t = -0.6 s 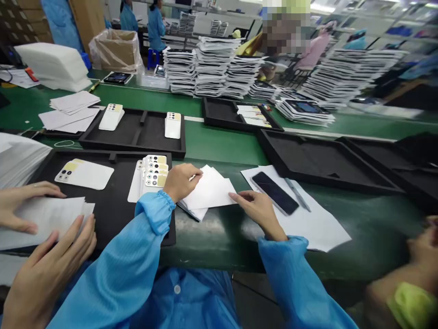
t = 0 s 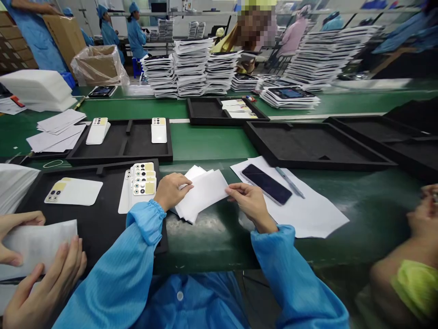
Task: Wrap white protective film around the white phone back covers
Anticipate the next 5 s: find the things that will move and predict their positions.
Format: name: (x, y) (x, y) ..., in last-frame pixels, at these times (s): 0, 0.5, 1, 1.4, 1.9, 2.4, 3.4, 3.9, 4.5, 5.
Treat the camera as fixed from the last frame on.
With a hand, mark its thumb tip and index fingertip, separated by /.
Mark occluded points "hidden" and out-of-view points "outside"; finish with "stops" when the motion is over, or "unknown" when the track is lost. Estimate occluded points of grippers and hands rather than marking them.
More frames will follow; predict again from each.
white protective film sleeve: (204, 192) (196, 199) (184, 214) (183, 213) (183, 163) (194, 197) (204, 234) (199, 242) (161, 193) (84, 225)
left hand: (190, 185)/(191, 185) (199, 188)/(195, 189) (196, 196)/(195, 198) (195, 183)/(187, 189) (173, 160)/(162, 153) (176, 168)/(169, 157) (200, 213)/(197, 208) (197, 224)/(189, 202) (144, 182)/(142, 179) (101, 213)/(79, 201)
right hand: (222, 188)/(226, 189) (232, 190)/(231, 190) (214, 197)/(217, 202) (208, 198)/(200, 197) (197, 189)/(193, 190) (213, 198)/(207, 197) (192, 212)/(216, 208) (190, 192)/(200, 203) (166, 193)/(168, 199) (114, 240)/(112, 237)

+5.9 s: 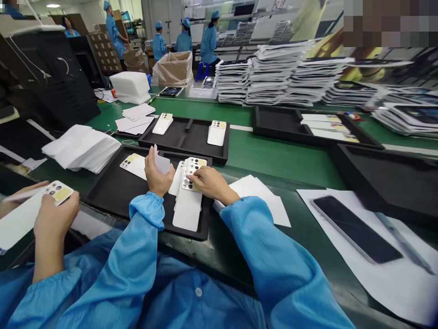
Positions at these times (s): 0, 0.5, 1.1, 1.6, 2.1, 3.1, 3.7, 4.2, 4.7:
white protective film sleeve: (162, 164) (175, 156) (167, 159) (180, 158) (205, 169) (201, 169) (201, 168) (196, 166) (193, 165)
white phone back cover: (188, 203) (191, 204) (194, 202) (217, 187) (304, 142) (236, 156) (227, 156) (217, 159) (199, 162)
left hand: (171, 166)/(152, 146) (181, 166)/(166, 138) (179, 163)/(160, 138) (189, 166)/(174, 134) (205, 175)/(206, 142) (212, 177)/(201, 144) (215, 176)/(205, 147) (213, 173)/(204, 147) (210, 172)/(198, 143)
right hand: (187, 175)/(195, 183) (192, 182)/(197, 180) (203, 184)/(191, 175) (229, 172)/(220, 154) (365, 133)/(368, 115) (297, 133)/(275, 124) (247, 140)/(251, 126) (221, 151)/(241, 131) (213, 150)/(207, 137)

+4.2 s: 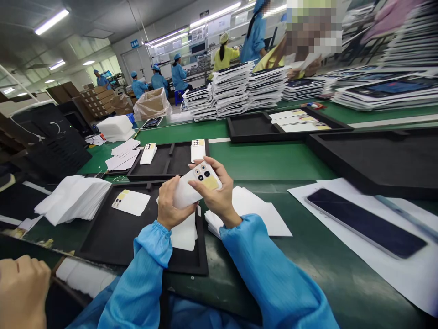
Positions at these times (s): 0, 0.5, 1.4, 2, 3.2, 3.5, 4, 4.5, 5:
white protective film sleeve: (183, 193) (179, 192) (180, 194) (179, 184) (126, 230) stops
white phone back cover: (195, 186) (182, 190) (180, 194) (181, 183) (127, 230) stops
white protective film sleeve: hidden hidden hidden hidden (229, 226) (247, 216) (256, 212) (227, 227) (176, 173)
left hand: (196, 200)/(180, 177) (193, 199)/(172, 176) (192, 200)/(174, 180) (162, 187)/(145, 175) (166, 213)/(166, 213) (222, 212)/(221, 210) (229, 197)/(224, 187) (216, 204)/(219, 211) (174, 174)/(180, 173)
right hand: (190, 183)/(204, 160) (186, 181)/(181, 167) (175, 193)/(177, 198) (191, 179)/(196, 179) (187, 215)/(185, 208) (265, 206)/(282, 209) (285, 211)/(288, 215) (249, 211)/(261, 213) (201, 202)/(198, 194)

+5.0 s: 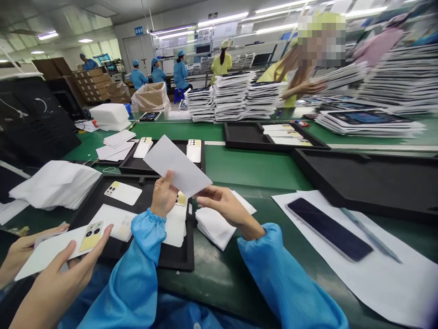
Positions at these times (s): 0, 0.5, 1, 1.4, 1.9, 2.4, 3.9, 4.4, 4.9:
white protective film sleeve: (178, 167) (210, 210) (211, 210) (208, 196) (208, 228) (214, 255) (204, 255) (157, 249) (142, 271)
left hand: (172, 170)/(177, 169) (147, 167)/(164, 162) (201, 202)/(194, 204) (194, 192)/(189, 195) (197, 225)/(186, 201) (192, 213)/(190, 217) (194, 247)/(179, 242) (152, 295)/(129, 227) (145, 247)/(149, 254)
right hand: (196, 199)/(193, 192) (224, 208)/(228, 215) (210, 197)/(219, 196) (221, 188)/(218, 186) (205, 202)/(215, 208) (200, 218)/(205, 214) (195, 272)/(209, 264) (152, 264)/(162, 269) (155, 258)/(159, 249)

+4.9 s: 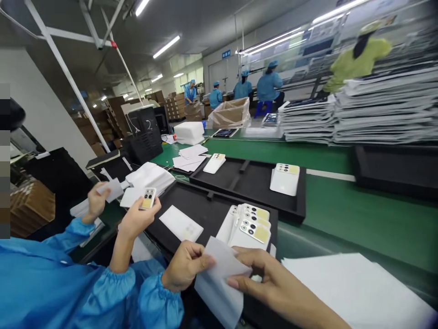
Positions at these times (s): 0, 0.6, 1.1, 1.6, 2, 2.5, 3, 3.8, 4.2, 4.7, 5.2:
white protective film sleeve: (222, 279) (213, 263) (206, 259) (206, 258) (206, 257) (192, 239) (215, 243) (276, 252) (270, 253) (276, 258) (266, 254)
white phone back cover: (250, 242) (249, 252) (243, 251) (243, 260) (245, 260) (240, 257) (374, 239) hidden hidden (371, 256) (299, 249)
left hand: (216, 259)/(217, 267) (143, 232)/(153, 221) (147, 225)/(162, 221) (155, 232)/(164, 223) (156, 233)/(161, 220) (146, 222)/(154, 219) unknown
right hand: (230, 276)/(230, 270) (254, 238)/(263, 228) (250, 234)/(259, 230) (252, 226)/(258, 239) (251, 222)/(264, 237) (243, 236)/(232, 223) outside/(351, 195) unknown

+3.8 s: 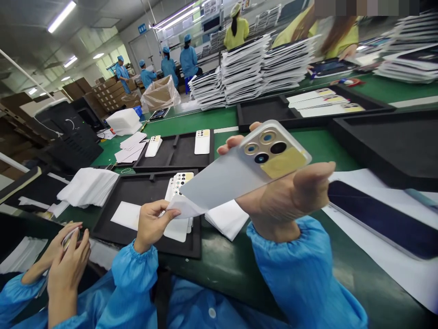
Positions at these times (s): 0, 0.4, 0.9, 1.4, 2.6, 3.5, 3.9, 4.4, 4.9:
white protective film sleeve: (185, 207) (181, 210) (182, 212) (178, 212) (163, 173) (154, 178) (157, 180) (173, 176) (209, 176)
white phone back cover: (245, 167) (228, 175) (207, 187) (185, 200) (183, 170) (157, 178) (160, 179) (176, 176) (208, 176)
left hand: (179, 210)/(177, 213) (176, 210)/(175, 214) (175, 208)/(176, 215) (168, 203)/(170, 208) (180, 192)/(178, 186) (164, 174)/(170, 172) (170, 178)/(170, 175) (157, 183)/(154, 179) (161, 204)/(154, 197)
right hand: (320, 161)/(253, 132) (283, 180)/(233, 140) (233, 186)/(205, 156) (212, 156)/(187, 162) (217, 150)/(207, 155) (183, 177)/(179, 177) (182, 180)/(187, 183) (197, 164)/(208, 176) (218, 164)/(223, 174)

